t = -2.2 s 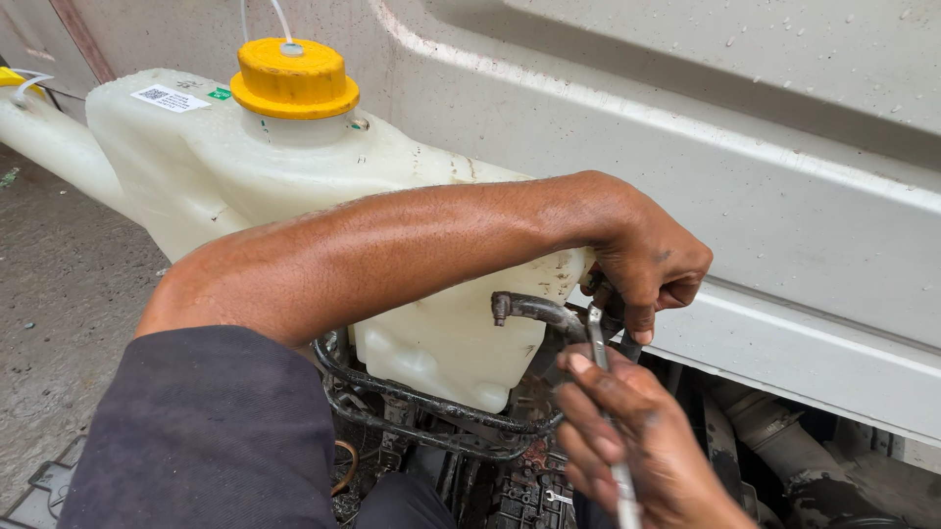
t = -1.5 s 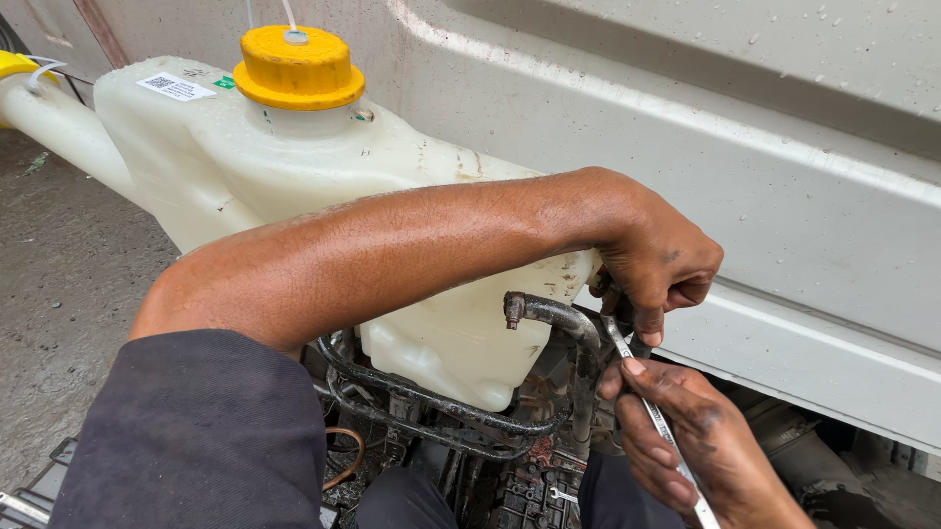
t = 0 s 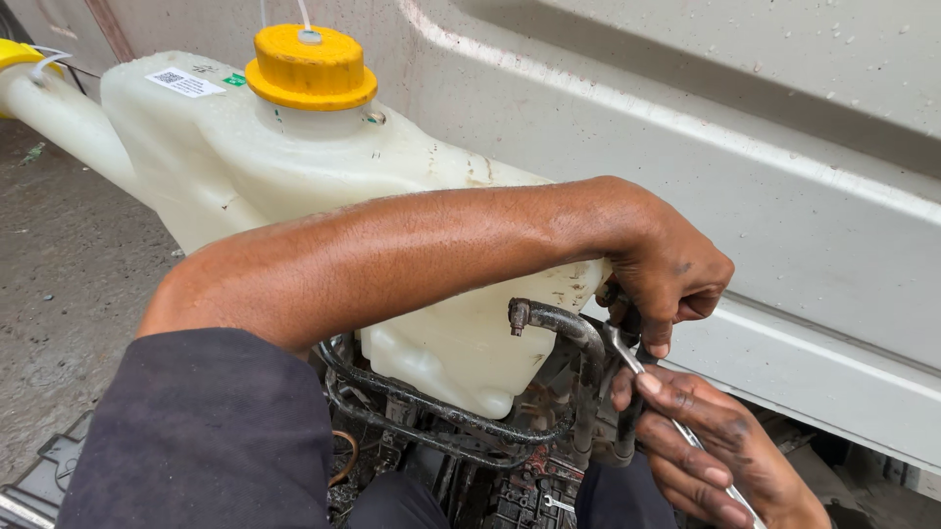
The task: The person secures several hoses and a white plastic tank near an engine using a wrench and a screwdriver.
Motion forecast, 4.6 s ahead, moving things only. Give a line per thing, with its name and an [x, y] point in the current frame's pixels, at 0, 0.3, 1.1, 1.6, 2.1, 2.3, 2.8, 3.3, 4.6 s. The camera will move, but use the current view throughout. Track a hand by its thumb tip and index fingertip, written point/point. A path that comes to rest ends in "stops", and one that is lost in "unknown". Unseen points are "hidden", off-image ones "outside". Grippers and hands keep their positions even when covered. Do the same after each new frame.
silver ring wrench: [685, 432] [656, 399] [627, 390] [652, 379] [660, 389] [678, 366] [701, 319] [674, 293] [697, 323]
thick black rubber hose: [629, 411] hidden hidden hidden hidden [649, 317] [671, 327] [674, 363] [685, 391]
left hand: [645, 352]/[641, 317] [653, 345]/[640, 316] [744, 312]/[673, 318] [738, 306]/[682, 326] [761, 296]/[698, 301] [675, 293]/[634, 280] [628, 325]/[600, 266] [647, 342]/[631, 273] [621, 337]/[619, 261]
right hand: [656, 369]/[627, 403] [630, 386]/[632, 373] [612, 324]/[618, 300] [615, 320]/[632, 297] [623, 316]/[633, 300] [612, 318]/[653, 293] [627, 340]/[645, 302] [644, 299]/[617, 295] [652, 298]/[628, 307]

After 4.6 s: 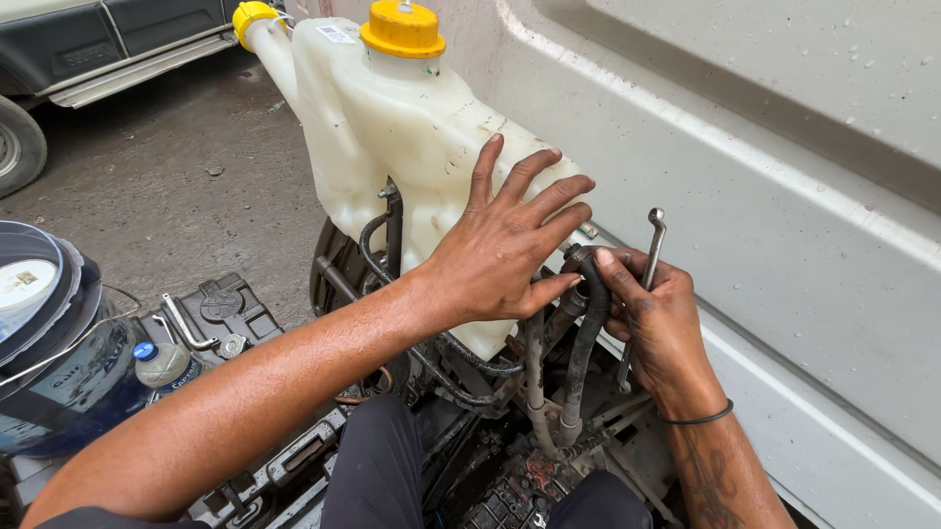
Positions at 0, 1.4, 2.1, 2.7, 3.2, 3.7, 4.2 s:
silver ring wrench: [641, 298] [643, 320] [585, 325] [584, 333] [609, 289] [588, 487] [587, 510]
thick black rubber hose: [588, 331] [590, 356] [582, 281] [561, 253] [569, 319] [563, 330] [563, 330]
thin black hose with end clamp: [534, 338] [534, 338] [534, 338] [534, 338] [534, 338] [515, 323] [446, 365]
left hand: [563, 282]/[576, 214] [560, 284]/[589, 225] [546, 284]/[568, 248] [546, 286]/[552, 257] [535, 277]/[598, 237] [476, 288]/[518, 260] [416, 365]/[396, 352]
right hand: [601, 259]/[588, 269] [609, 296]/[603, 285] [579, 307]/[610, 270] [577, 307]/[609, 270] [592, 278]/[625, 239] [561, 458]/[555, 460] [563, 493]/[554, 490]

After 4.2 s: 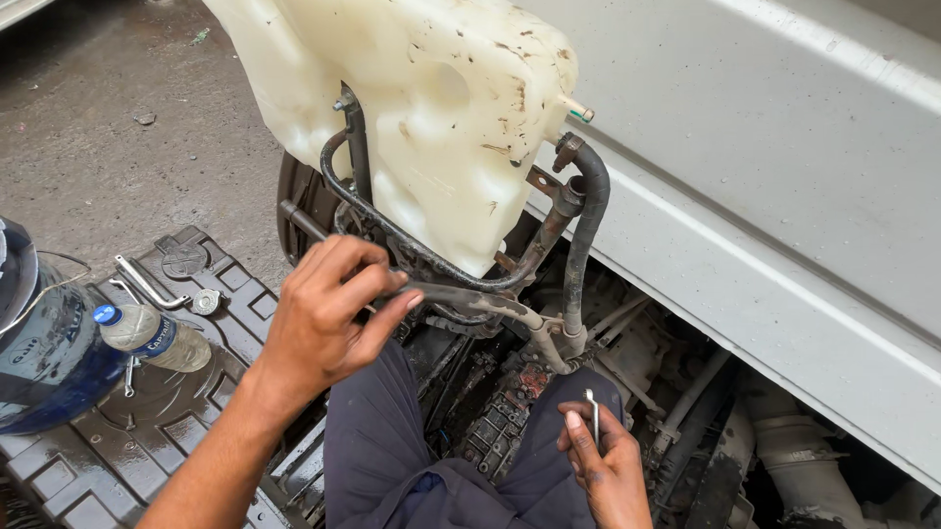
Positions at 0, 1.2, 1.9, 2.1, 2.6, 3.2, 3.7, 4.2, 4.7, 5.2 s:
silver ring wrench: [595, 426] [671, 323] [534, 282] [544, 320] [482, 277] [460, 246] [451, 205] [454, 199] [443, 198] [539, 303]
thick black rubber hose: [584, 235] [584, 235] [586, 238] [584, 239] [586, 239] [577, 246] [583, 257] [592, 256] [585, 259] [596, 238]
thin black hose with end clamp: [448, 295] [406, 129] stops
left hand: [416, 299]/[393, 287] [539, 150]/[576, 125] [587, 178]/[586, 165] [583, 178]/[581, 165] [584, 180]/[587, 167] [602, 215]/[587, 199] [600, 219]/[591, 206] [581, 195]/[593, 179] [573, 187]/[592, 183] [579, 186]/[599, 180]
right hand: [572, 413]/[562, 412] [744, 357]/[702, 327] [504, 309]/[515, 288] [559, 299]/[547, 274] [499, 242]/[499, 230] [522, 198]/[483, 197] [514, 191]/[486, 193] [520, 182]/[488, 186] [523, 185]/[470, 189] [576, 232]/[545, 235]

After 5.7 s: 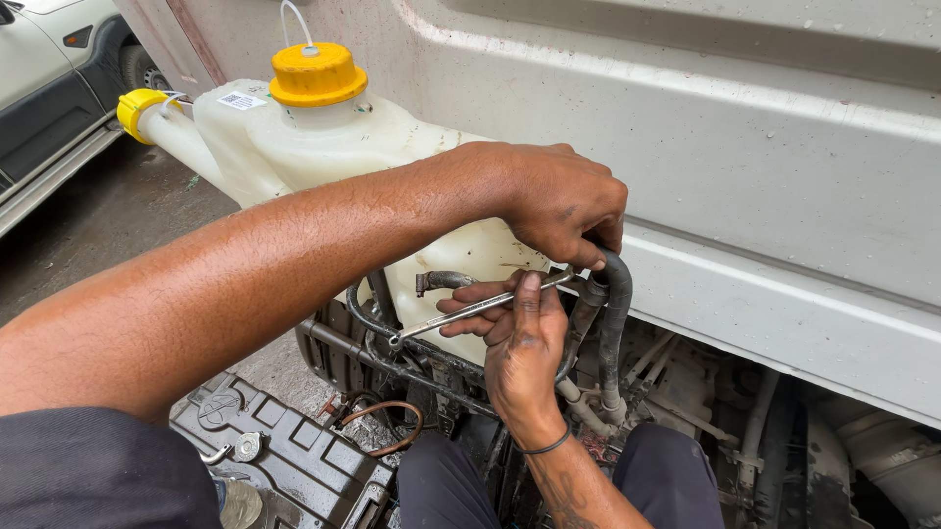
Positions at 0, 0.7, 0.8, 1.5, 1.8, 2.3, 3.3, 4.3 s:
silver ring wrench: [482, 307] [470, 303] [473, 307] [486, 333] [476, 312] [532, 370] [473, 288] [480, 266]
left hand: [591, 267]/[601, 255] [587, 266]/[600, 253] [588, 264]/[601, 251] [584, 264]/[599, 250] [583, 265]/[598, 251] [585, 266]/[593, 259] [585, 256]/[590, 253] [687, 283]/[605, 263]
right hand: [537, 278]/[505, 285] [531, 272]/[489, 280] [543, 270]/[500, 282] [549, 288]/[508, 308] [538, 280]/[500, 293] [574, 281]/[540, 302] [516, 263]/[467, 278] [488, 258]/[445, 263]

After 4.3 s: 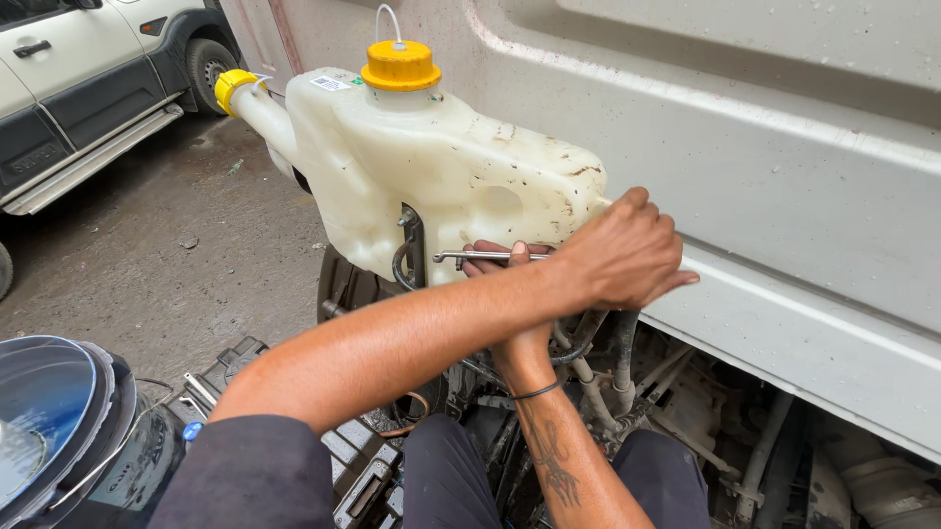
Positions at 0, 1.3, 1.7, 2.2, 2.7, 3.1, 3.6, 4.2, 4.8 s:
silver ring wrench: [515, 257] [582, 344] [572, 350] [514, 301] [537, 269] [557, 260] [560, 273] hidden hidden
thick black rubber hose: [625, 335] [614, 312] [618, 317] [618, 313] [618, 319] [619, 315] [619, 330] stops
left hand: [703, 290]/[629, 266] [683, 321]/[612, 264] [709, 300]/[627, 267] [722, 265]/[628, 259] [687, 276]/[617, 257] [677, 271]/[616, 251] [678, 281]/[619, 257] [680, 306]/[616, 254] [684, 310]/[612, 264]
right hand: [524, 250]/[483, 252] [603, 321]/[580, 328] [589, 346]/[568, 352] [492, 296]/[483, 298] [476, 262]/[472, 260] [480, 254]/[473, 267] [485, 257]/[482, 262] [459, 246]/[475, 245] [487, 263]/[475, 264]

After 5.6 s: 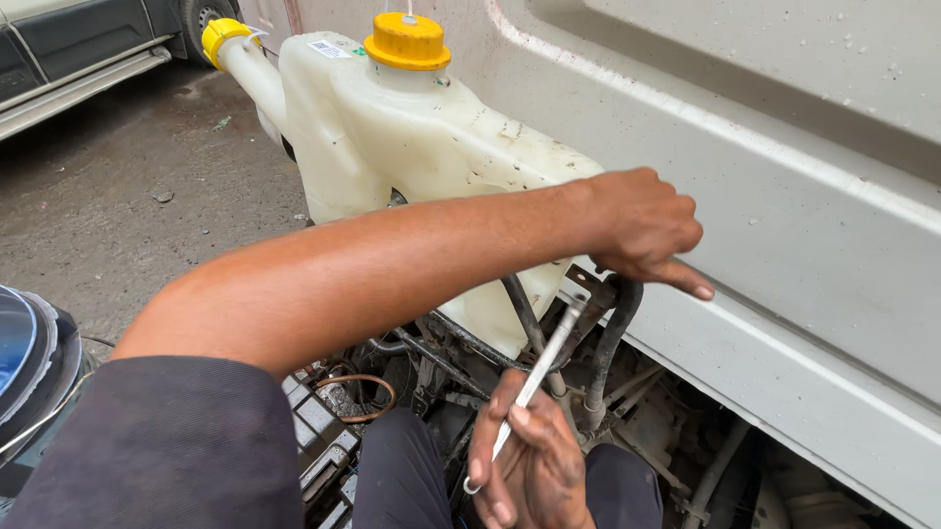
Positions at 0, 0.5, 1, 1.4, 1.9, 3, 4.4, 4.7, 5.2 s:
silver ring wrench: [526, 391] [677, 310] [626, 327] [651, 328] [578, 377] [728, 452] [563, 357] [525, 316] [477, 340]
thick black rubber hose: [615, 331] [612, 316] [568, 315] [562, 341] [605, 300] stops
left hand: [703, 299]/[629, 246] [593, 156]/[544, 152] [563, 147]/[541, 139] [538, 150]/[536, 155] [574, 133]/[529, 136] [575, 131]/[541, 122] [578, 145]/[552, 135] [563, 141]/[539, 137] [573, 132]/[548, 126]
right hand: [531, 407]/[508, 417] [646, 307]/[645, 285] [598, 277]/[608, 285] [611, 310]/[623, 314] [555, 394]/[541, 394] [657, 396]/[607, 388] [524, 348]/[504, 387] [483, 303]/[486, 352] [446, 327]/[457, 372]

